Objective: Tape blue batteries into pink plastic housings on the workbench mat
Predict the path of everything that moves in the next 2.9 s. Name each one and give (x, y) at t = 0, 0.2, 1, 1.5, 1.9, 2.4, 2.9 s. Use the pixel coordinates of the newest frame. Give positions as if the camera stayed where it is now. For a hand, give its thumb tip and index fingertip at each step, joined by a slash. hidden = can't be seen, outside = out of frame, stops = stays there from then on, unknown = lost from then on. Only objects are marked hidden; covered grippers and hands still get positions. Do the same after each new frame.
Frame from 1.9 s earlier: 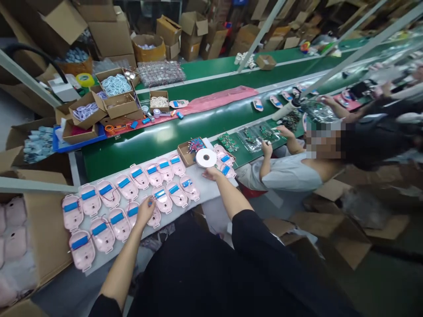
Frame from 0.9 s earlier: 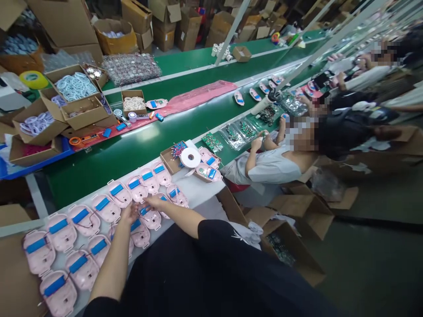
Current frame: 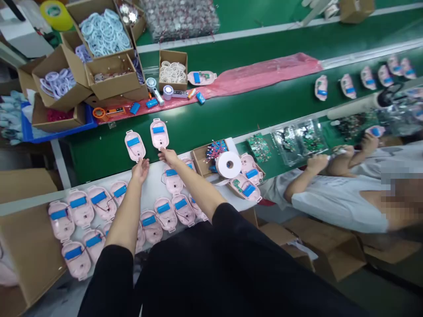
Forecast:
pink housing with blue battery: (135, 145) (136, 171) (137, 148) stops
pink housing with blue battery: (172, 180) (172, 180) (170, 181) (120, 153) (116, 154) stops
pink housing with blue battery: (102, 202) (102, 202) (102, 202) (102, 202) (100, 208) (81, 170) (83, 174)
pink housing with blue battery: (120, 193) (120, 193) (120, 193) (120, 193) (120, 202) (104, 162) (106, 164)
left hand: (140, 157)/(144, 160) (135, 181)/(138, 184) (149, 155)/(150, 158) (105, 218)/(106, 224) (107, 213)/(106, 219) (87, 179)/(91, 183) (86, 213)/(86, 212)
right hand: (159, 150)/(160, 154) (174, 178)/(175, 184) (177, 189)/(180, 196) (132, 157)/(136, 163) (133, 206)/(138, 210) (121, 166)/(122, 172) (142, 210)/(147, 216)

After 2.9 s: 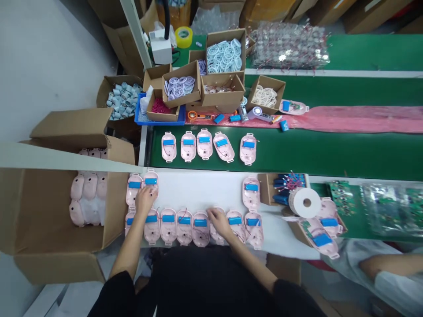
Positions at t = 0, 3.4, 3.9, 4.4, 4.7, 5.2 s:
pink housing with blue battery: (151, 185) (174, 150) stops
empty pink housing: hidden hidden (94, 189) (170, 214) (231, 187) (232, 192)
empty pink housing: hidden (71, 199) (83, 187) (111, 223) (202, 194) (210, 184)
left hand: (156, 189)/(154, 188) (84, 204)/(87, 206) (95, 189)/(91, 190) (118, 228)/(124, 226) (189, 184)/(195, 187) (209, 187)/(210, 178)
right hand: (207, 208)/(206, 215) (116, 204)/(117, 202) (90, 186)/(94, 179) (189, 228)/(188, 223) (238, 201)/(231, 196) (253, 199)/(255, 203)

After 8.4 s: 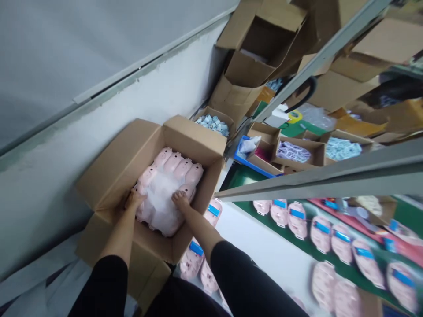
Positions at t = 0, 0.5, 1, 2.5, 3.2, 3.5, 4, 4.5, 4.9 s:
empty pink housing: (186, 193) (187, 207) (311, 265) (303, 263) stops
empty pink housing: (137, 195) (165, 210) (220, 240) (287, 251) stops
empty pink housing: hidden hidden hidden hidden hidden (217, 203) (271, 240) (277, 254) (273, 238)
empty pink housing: hidden hidden hidden hidden hidden (168, 221) (261, 230) (247, 220) (250, 220)
right hand: (178, 200)/(172, 198) (190, 218)/(188, 214) (326, 294)/(302, 271) (198, 205)/(195, 203) (186, 194)/(186, 195) (226, 218)/(225, 214) (279, 257)/(274, 249) (299, 273)/(282, 263) (289, 253)/(276, 244)

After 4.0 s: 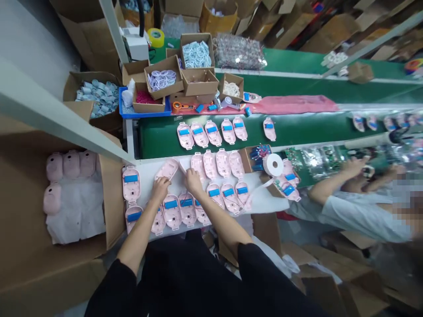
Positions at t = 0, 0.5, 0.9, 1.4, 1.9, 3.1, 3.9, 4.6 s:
pink housing with blue battery: (131, 184) (131, 184) (131, 184) (131, 184) hidden (171, 140) stops
pink housing with blue battery: (157, 220) (157, 220) (157, 220) (157, 220) (157, 220) (150, 216) (158, 134) (158, 134)
empty pink housing: (167, 171) (157, 171) (160, 169) (161, 172) stops
empty pink housing: (52, 198) (52, 198) (52, 198) (52, 198) (52, 198) (52, 198) (50, 199) (135, 191)
left hand: (166, 187)/(172, 186) (164, 180)/(162, 171) (162, 180)/(159, 173) (167, 182)/(161, 174) (122, 211)/(116, 201) (129, 202)/(133, 196) (66, 198)/(53, 200) (129, 186)/(135, 187)
right hand: (188, 178)/(185, 175) (196, 179)/(189, 180) (191, 170)/(184, 170) (177, 169)/(179, 168) unknown

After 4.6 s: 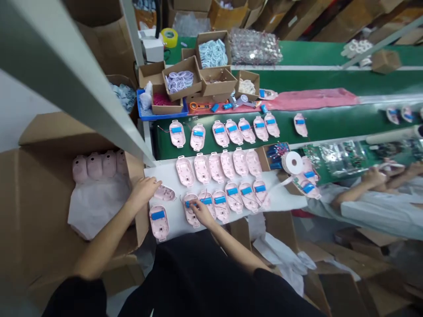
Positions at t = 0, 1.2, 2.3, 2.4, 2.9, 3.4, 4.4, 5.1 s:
empty pink housing: (162, 192) (174, 176) (173, 176) (173, 176) (173, 176) (173, 176) (175, 173) (179, 177)
empty pink housing: (80, 168) (80, 168) (81, 180) (126, 205) (153, 217) (153, 187) (162, 178) (161, 179)
left hand: (155, 188)/(160, 188) (100, 226)/(77, 218) (91, 191)/(88, 191) (124, 223)/(127, 219) (138, 231)/(146, 234) (161, 194)/(158, 184) (179, 182)/(171, 175) (177, 185)/(173, 176)
right hand: (191, 205)/(188, 205) (169, 180)/(170, 171) (169, 226)/(171, 224) (143, 216)/(144, 211) (160, 202)/(162, 202) unknown

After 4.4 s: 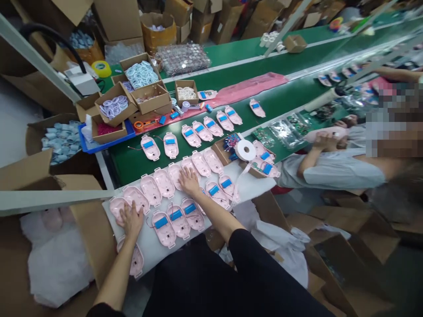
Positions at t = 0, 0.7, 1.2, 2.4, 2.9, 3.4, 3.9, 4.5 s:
pink housing with blue battery: (134, 258) (134, 258) (134, 258) (134, 258) (134, 258) (129, 259) (137, 238) (138, 149)
pink housing with blue battery: (164, 229) (164, 229) (164, 229) (164, 229) (164, 229) (163, 231) (162, 212) (155, 146)
empty pink housing: (50, 220) (50, 220) (50, 220) (70, 245) (119, 231) (113, 217) stops
left hand: (139, 208)/(132, 202) (140, 211)/(135, 203) (140, 213)/(137, 201) (24, 270)/(31, 258) (89, 248)/(92, 235) (135, 267)/(133, 268) (135, 258)/(141, 254) (147, 197)/(150, 205)
right hand: (178, 180)/(179, 171) (146, 204)/(147, 192) (148, 206)/(152, 194) (143, 263)/(149, 259) (116, 237)/(123, 243) (169, 246)/(173, 257) (167, 226)/(171, 236) (190, 201)/(190, 213)

